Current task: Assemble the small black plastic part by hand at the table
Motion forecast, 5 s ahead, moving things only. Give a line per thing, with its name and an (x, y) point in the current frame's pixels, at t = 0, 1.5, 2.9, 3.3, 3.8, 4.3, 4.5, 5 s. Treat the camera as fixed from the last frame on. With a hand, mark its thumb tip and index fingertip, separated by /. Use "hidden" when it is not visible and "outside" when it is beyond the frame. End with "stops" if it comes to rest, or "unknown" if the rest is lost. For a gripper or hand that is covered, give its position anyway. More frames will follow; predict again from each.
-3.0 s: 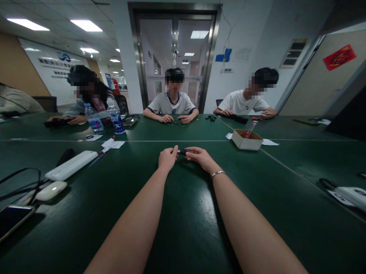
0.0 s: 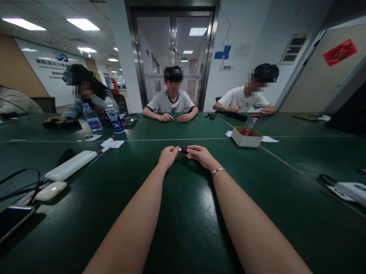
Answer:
left hand: (178, 146)/(177, 154) (179, 147)/(178, 154) (179, 147)/(179, 157) (180, 149)/(179, 155) (181, 152)/(179, 153) stops

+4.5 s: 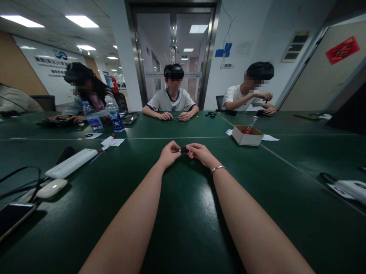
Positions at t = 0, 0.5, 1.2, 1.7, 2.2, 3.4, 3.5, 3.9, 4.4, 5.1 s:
left hand: (180, 153)/(178, 150) (181, 153)/(179, 150) (184, 154)/(181, 150) (179, 144)/(178, 156) (179, 144)/(180, 155) (181, 146)/(181, 154) stops

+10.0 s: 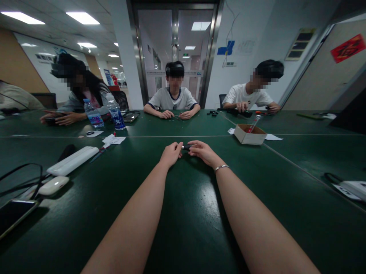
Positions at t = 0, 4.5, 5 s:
left hand: (183, 143)/(181, 151) (184, 153)/(186, 150) (184, 153)/(186, 150)

